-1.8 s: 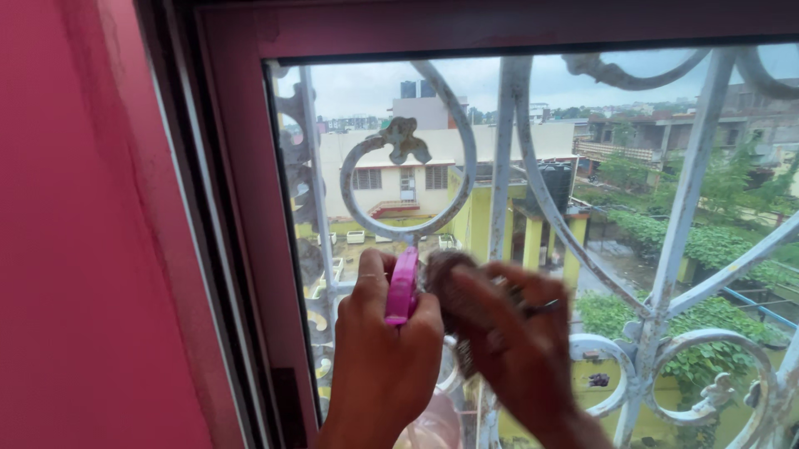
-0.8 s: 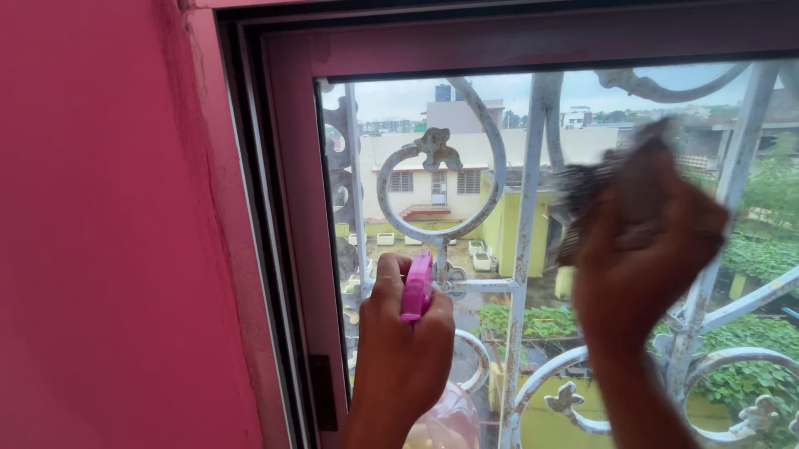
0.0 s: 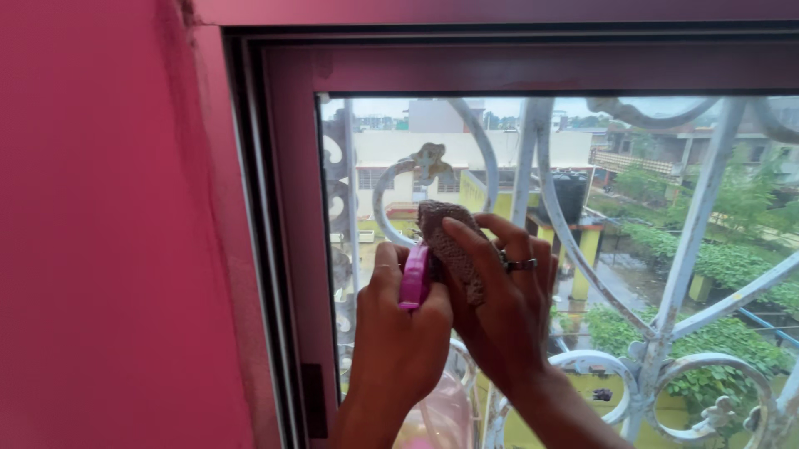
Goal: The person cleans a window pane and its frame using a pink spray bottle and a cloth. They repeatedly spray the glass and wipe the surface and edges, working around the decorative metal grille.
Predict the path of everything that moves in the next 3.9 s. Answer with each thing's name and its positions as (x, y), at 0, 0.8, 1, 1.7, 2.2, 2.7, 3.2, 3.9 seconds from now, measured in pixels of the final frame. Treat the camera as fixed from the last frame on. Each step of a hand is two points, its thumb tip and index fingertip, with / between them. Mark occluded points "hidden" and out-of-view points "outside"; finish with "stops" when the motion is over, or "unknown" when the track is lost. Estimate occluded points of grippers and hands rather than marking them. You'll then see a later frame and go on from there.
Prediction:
pink spray bottle: (413, 287) (404, 288) (408, 288) (406, 274) (408, 261) (407, 245) (418, 224) (423, 233)
frayed brown cloth: (451, 248) (435, 248) (558, 190) (537, 154) (571, 142) (456, 200) (499, 141) (431, 147)
left hand: (432, 283)/(421, 270) (425, 280)/(412, 272) (421, 287)/(411, 266) (420, 279)/(409, 270) (433, 260)/(416, 252) (437, 239)/(424, 220) (453, 220)/(431, 202) (460, 225)/(446, 205)
right hand: (439, 273)/(455, 227) (449, 277)/(438, 232) (562, 194)/(573, 158) (538, 167)/(560, 109) (582, 152)/(601, 96) (473, 238)/(467, 187) (506, 161)/(515, 99) (449, 181)/(442, 129)

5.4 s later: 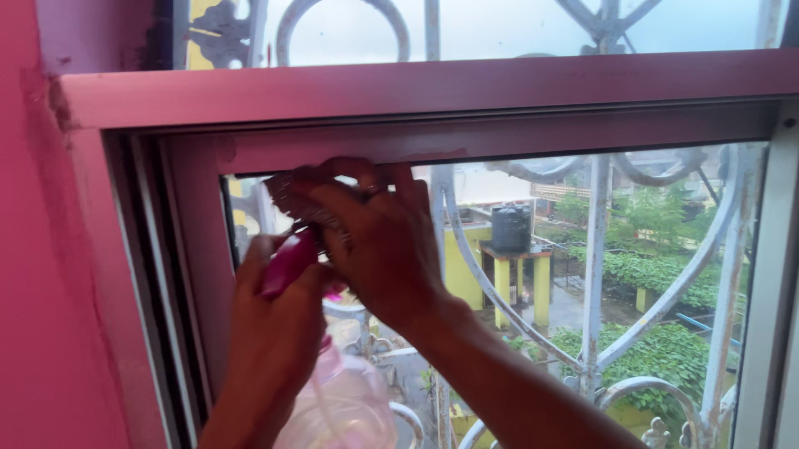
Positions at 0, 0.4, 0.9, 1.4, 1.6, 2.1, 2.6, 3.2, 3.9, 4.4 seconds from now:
pink spray bottle: (291, 269) (304, 265) (389, 243) (395, 274) (393, 273) (393, 283) (403, 290) (396, 299) (395, 322) (402, 337)
frayed brown cloth: (306, 202) (340, 214) (580, 182) (460, 236) (569, 173) (440, 254) (540, 212) (616, 196) (542, 266) (465, 328)
left hand: (330, 262)/(311, 252) (341, 262)/(321, 253) (418, 248)/(401, 238) (427, 270)/(400, 260) (423, 276)/(403, 261) (426, 279)/(404, 265) (430, 290)/(413, 272) (422, 298)/(404, 279) (422, 314)/(401, 300) (426, 325)/(406, 311)
right hand: (326, 223)/(306, 187) (369, 238)/(351, 201) (587, 197)/(596, 150) (465, 243)/(462, 210) (570, 190)/(580, 147) (448, 276)/(442, 237) (544, 215)/(563, 184) (617, 202)/(629, 173) (547, 271)/(547, 239) (466, 342)/(460, 310)

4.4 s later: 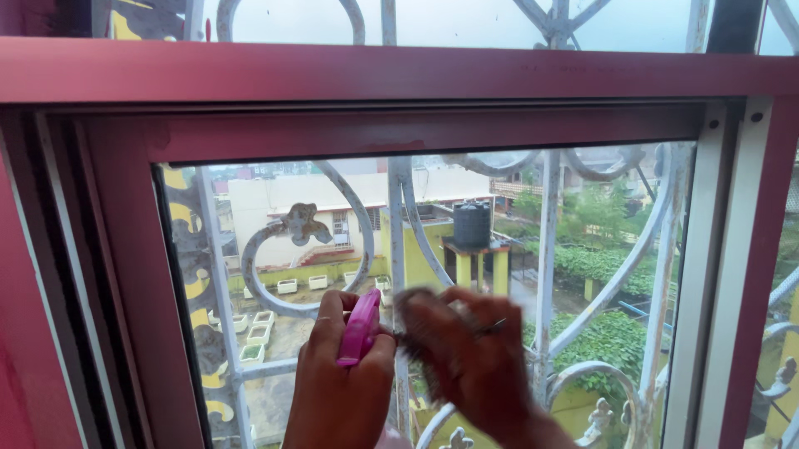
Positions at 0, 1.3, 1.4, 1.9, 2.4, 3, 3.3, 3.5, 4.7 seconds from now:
pink spray bottle: (358, 335) (364, 350) (365, 351) (366, 348) (369, 352) (422, 370) (448, 347) (447, 336) (393, 364)
frayed brown cloth: (422, 324) (546, 267) (583, 256) (421, 341) (551, 289) (570, 307) (554, 314) (550, 315) (521, 322)
left hand: (383, 323)/(363, 310) (386, 339)/(367, 320) (384, 341)/(367, 324) (378, 349)/(366, 325) (381, 352)/(367, 335) (429, 376)/(413, 347) (457, 346)/(435, 325) (453, 339)/(429, 322) (413, 353)/(384, 334)
right hand: (423, 338)/(417, 307) (545, 263)/(555, 237) (576, 250)/(595, 227) (426, 357)/(419, 323) (540, 284)/(572, 266) (555, 308)/(583, 296) (547, 314)/(571, 301) (530, 311)/(551, 294) (508, 324)/(523, 295)

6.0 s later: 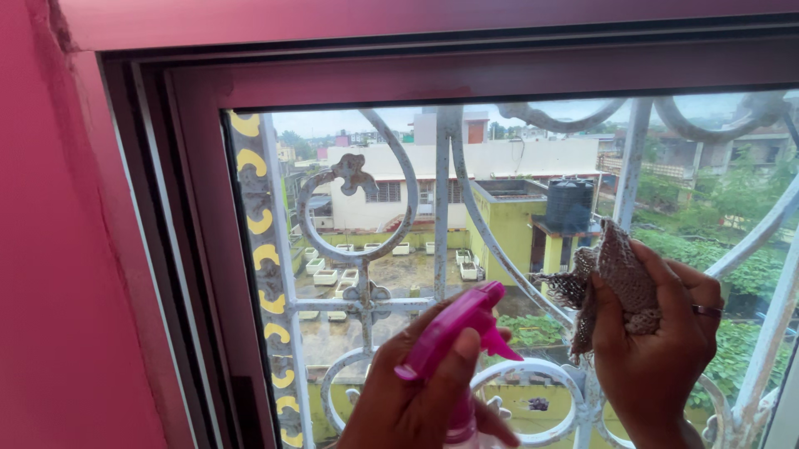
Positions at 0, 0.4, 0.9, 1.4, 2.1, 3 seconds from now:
pink spray bottle: (454, 349) (440, 345) (431, 333) (427, 334) (431, 333) (409, 342)
frayed brown cloth: (612, 282) (527, 312) (655, 272) (493, 333) (478, 333) (456, 336)
left hand: (461, 338)/(486, 301) (472, 378)/(473, 295) (462, 357)/(461, 287) (459, 349)/(451, 282) (455, 351)/(449, 327) (434, 352)/(421, 329)
right hand: (599, 279)/(636, 254) (518, 307)/(525, 281) (645, 273)/(690, 239) (507, 340)/(514, 304) (472, 347)/(487, 308) (447, 345)/(461, 305)

